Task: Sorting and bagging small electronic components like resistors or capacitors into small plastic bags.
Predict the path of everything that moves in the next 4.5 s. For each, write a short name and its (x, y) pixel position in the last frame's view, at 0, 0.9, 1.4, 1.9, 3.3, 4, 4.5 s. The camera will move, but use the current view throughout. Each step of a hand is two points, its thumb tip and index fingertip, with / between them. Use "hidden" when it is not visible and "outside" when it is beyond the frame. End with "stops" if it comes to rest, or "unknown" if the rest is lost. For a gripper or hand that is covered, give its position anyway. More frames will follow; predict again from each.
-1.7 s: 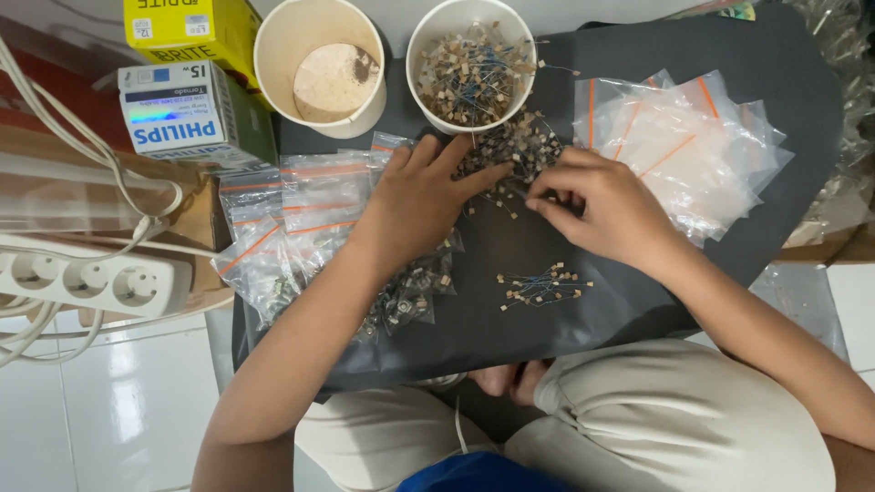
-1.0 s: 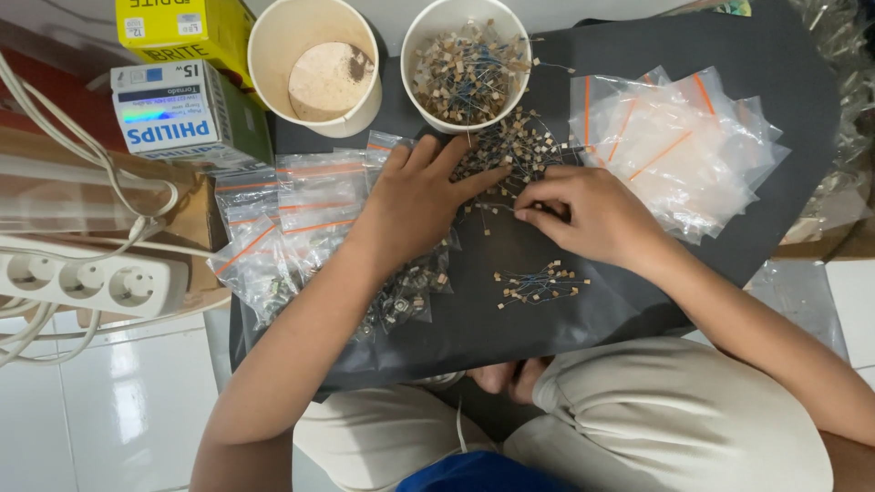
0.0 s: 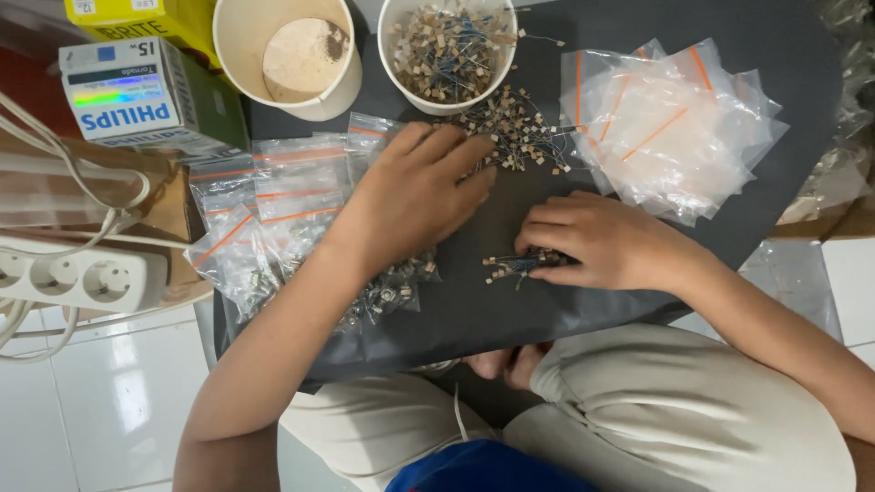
small clear zip bag with orange seal: (599, 90) (599, 90) (599, 90) (599, 90) (550, 150) (507, 207) (496, 209)
small bunch of wired components: (526, 264) (526, 249) (535, 247) (534, 245) (542, 258) stops
left hand: (487, 188)/(487, 176) (512, 261)/(510, 252) (509, 259)/(505, 267) (498, 264)/(501, 274) (547, 225)/(498, 115) (539, 229)/(488, 118) (521, 227)/(521, 169)
right hand: (530, 276)/(515, 238) (542, 250)/(540, 250) (544, 224)/(539, 227) (528, 257)/(554, 249) (580, 167)/(588, 167) (541, 211)/(546, 215) (510, 231)/(521, 214)

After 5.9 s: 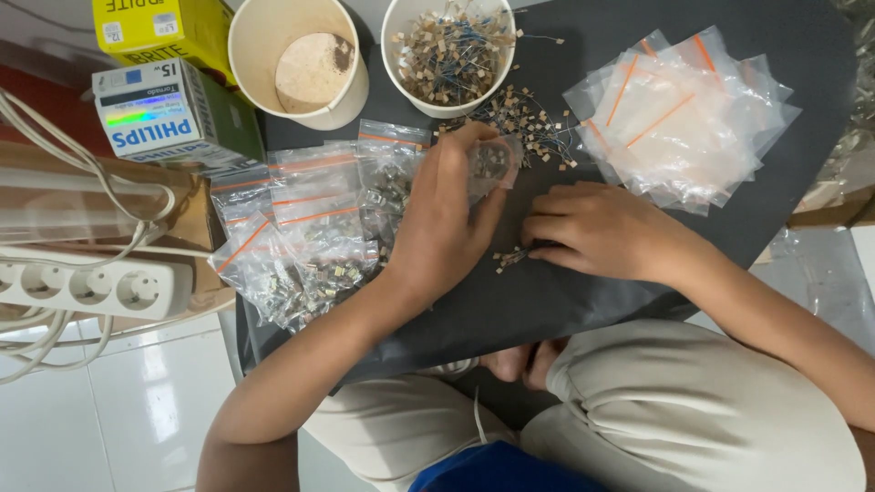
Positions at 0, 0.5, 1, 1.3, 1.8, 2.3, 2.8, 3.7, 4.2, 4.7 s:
small clear zip bag with orange seal: (494, 164) (498, 170) (500, 174) (509, 183) (520, 197) (519, 195) (501, 182) (503, 181) (500, 173) (509, 184)
blue wire component with tan ends: hidden hidden (545, 226) (582, 186) (557, 164) hidden hidden hidden hidden hidden
left hand: (497, 184)/(491, 136) (505, 188)/(501, 144) (509, 190)/(503, 146) (520, 202)/(514, 155) (537, 220)/(528, 163) (532, 218)/(524, 158) (522, 198)/(513, 145) (522, 197)/(514, 149) (505, 186)/(501, 136) (510, 196)/(509, 142)
right hand: (531, 255)/(531, 245) (542, 247)/(540, 245) (564, 233)/(554, 227) (596, 185)/(590, 171) (557, 181)/(558, 161) (567, 174)/(541, 152) (521, 232)/(511, 210) (540, 208)/(537, 203) (606, 146)/(605, 148) (587, 159)/(581, 162)

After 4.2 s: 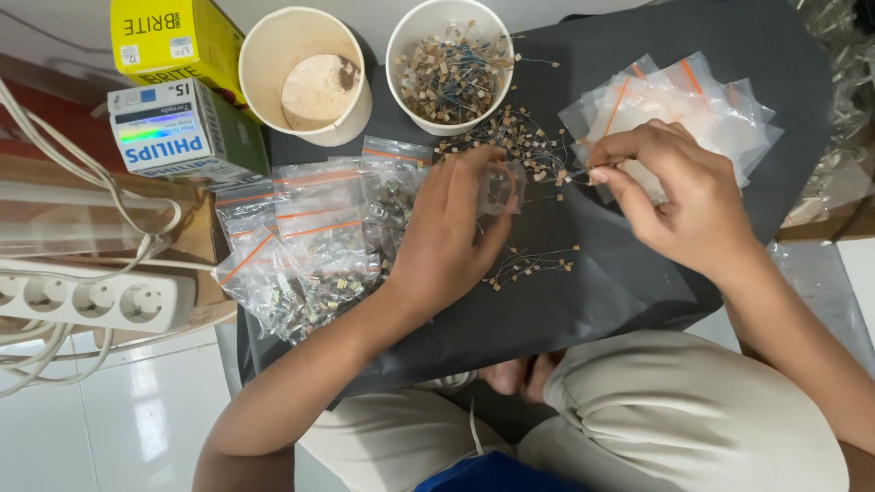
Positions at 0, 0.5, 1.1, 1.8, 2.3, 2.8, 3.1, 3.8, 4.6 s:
small clear zip bag with orange seal: (500, 189) (509, 199) (512, 200) (485, 185) (499, 192) (509, 201) (508, 202) (437, 188) (460, 177)
blue wire component with tan ends: (581, 174) (568, 183) (553, 190) hidden hidden hidden hidden hidden hidden
blue wire component with tan ends: hidden hidden hidden hidden hidden (562, 181) (573, 167) hidden hidden
left hand: (506, 201)/(502, 154) (510, 211)/(510, 160) (515, 216)/(513, 163) (507, 190)/(498, 143) (520, 206)/(509, 156) (524, 220)/(517, 164) (520, 228)/(518, 171) (471, 188)/(435, 143) (484, 182)/(457, 138)
right hand: (602, 164)/(601, 166) (584, 176)/(578, 179) (559, 191)/(561, 186) (531, 202)/(531, 192) (559, 205)/(554, 196) (570, 181)/(567, 167) (569, 172)/(568, 156) (499, 245)/(504, 230) (545, 184)/(541, 173)

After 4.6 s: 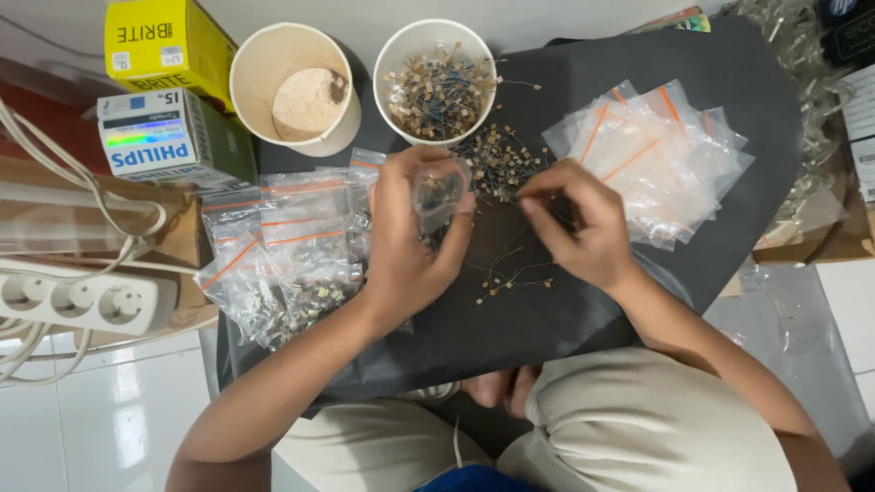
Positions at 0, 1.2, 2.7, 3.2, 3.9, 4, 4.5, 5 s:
small clear zip bag with orange seal: (439, 191) (493, 222) (448, 203) (449, 200) (481, 215) (484, 214) (498, 229) (475, 212)
blue wire component with tan ends: hidden hidden hidden (498, 249) (519, 218) (523, 209) (510, 223) hidden
left hand: (463, 197)/(437, 153) (491, 247)/(495, 191) (477, 204)/(451, 155) (477, 204)/(452, 156) (487, 236)/(487, 186) (486, 232)/(486, 187) (492, 246)/(500, 190) (502, 229)/(487, 175)
right hand: (525, 200)/(521, 189) (523, 214)/(519, 196) (502, 260)/(498, 244) (502, 238)/(505, 235) (546, 212)/(540, 198) (547, 204)/(543, 197) (520, 223)/(515, 215) (558, 196)/(547, 173)

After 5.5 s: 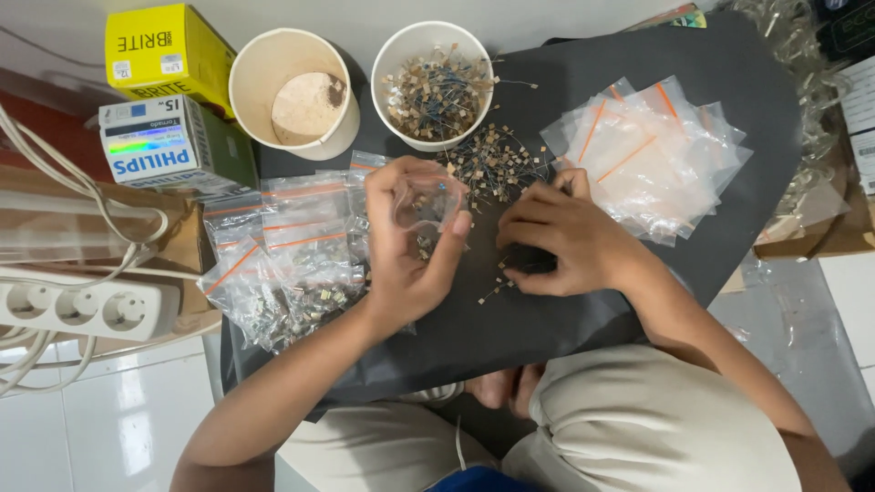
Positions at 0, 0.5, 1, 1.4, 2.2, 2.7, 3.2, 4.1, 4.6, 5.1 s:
small clear zip bag with orange seal: (427, 208) (461, 206) (475, 210) (491, 223) (491, 220) (489, 215) (421, 191) (435, 203) (471, 210) (489, 219)
blue wire component with tan ends: hidden hidden (534, 210) (547, 208) (516, 204) hidden hidden hidden hidden hidden
blue wire component with tan ends: hidden hidden (525, 282) (525, 282) (525, 282) (525, 282) (519, 272) (510, 257) (539, 234) (550, 203)
left hand: (463, 216)/(424, 168) (486, 217)/(462, 180) (483, 231)/(474, 187) (494, 247)/(491, 196) (495, 242)/(492, 187) (493, 238)/(489, 183) (439, 189)/(410, 141) (475, 209)/(443, 170) (497, 225)/(472, 176) (499, 240)/(481, 203)
right hand: (501, 266)/(506, 248) (504, 264)/(512, 259) (551, 199)/(559, 172) (571, 185)/(581, 175) (538, 202)/(527, 188) (556, 207)/(530, 181) (504, 284)/(517, 249) (506, 261)/(511, 257) (533, 220)/(533, 203) (581, 176)/(583, 159)

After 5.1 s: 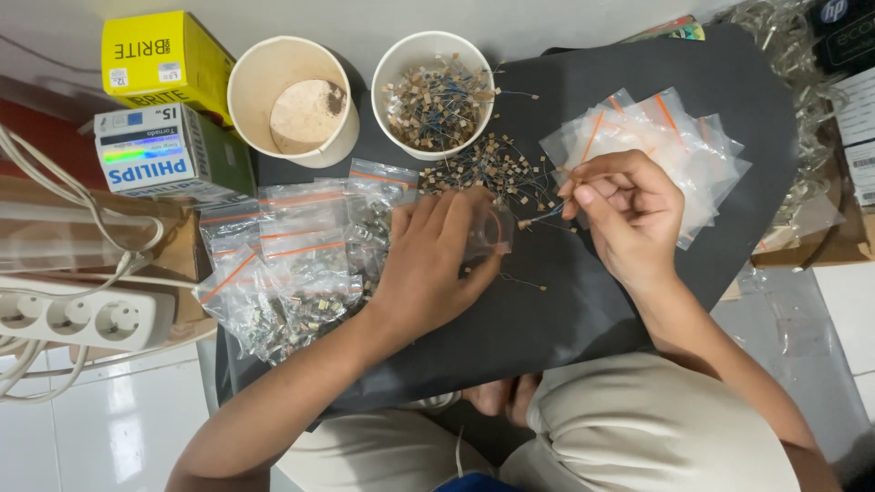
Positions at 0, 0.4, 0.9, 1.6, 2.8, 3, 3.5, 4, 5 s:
small clear zip bag with orange seal: (489, 230) (493, 238) (495, 241) (501, 250) (439, 210) (441, 209) (471, 213) (484, 220) (500, 247)
blue wire component with tan ends: (550, 213) (523, 232) (513, 244) hidden hidden hidden hidden hidden hidden
thin wire component with tan ends: (524, 283) (524, 283) (524, 283) (524, 283) (487, 277) (487, 271) (529, 223) (510, 225) (520, 260)
left hand: (499, 250)/(481, 213) (500, 261)/(491, 207) (511, 259)/(501, 211) (514, 273)/(515, 215) (474, 215)/(442, 167) (475, 214)/(441, 166) (485, 228)/(468, 184) (471, 224)/(482, 184) (492, 259)/(502, 205)
right hand: (581, 187)/(583, 170) (546, 224)/(548, 204) (517, 241)/(517, 232) (519, 254)/(513, 246) (493, 280)/(500, 270) (489, 274)/(496, 263) (538, 215)/(536, 206) (524, 220)/(513, 216) (523, 249)/(496, 237)

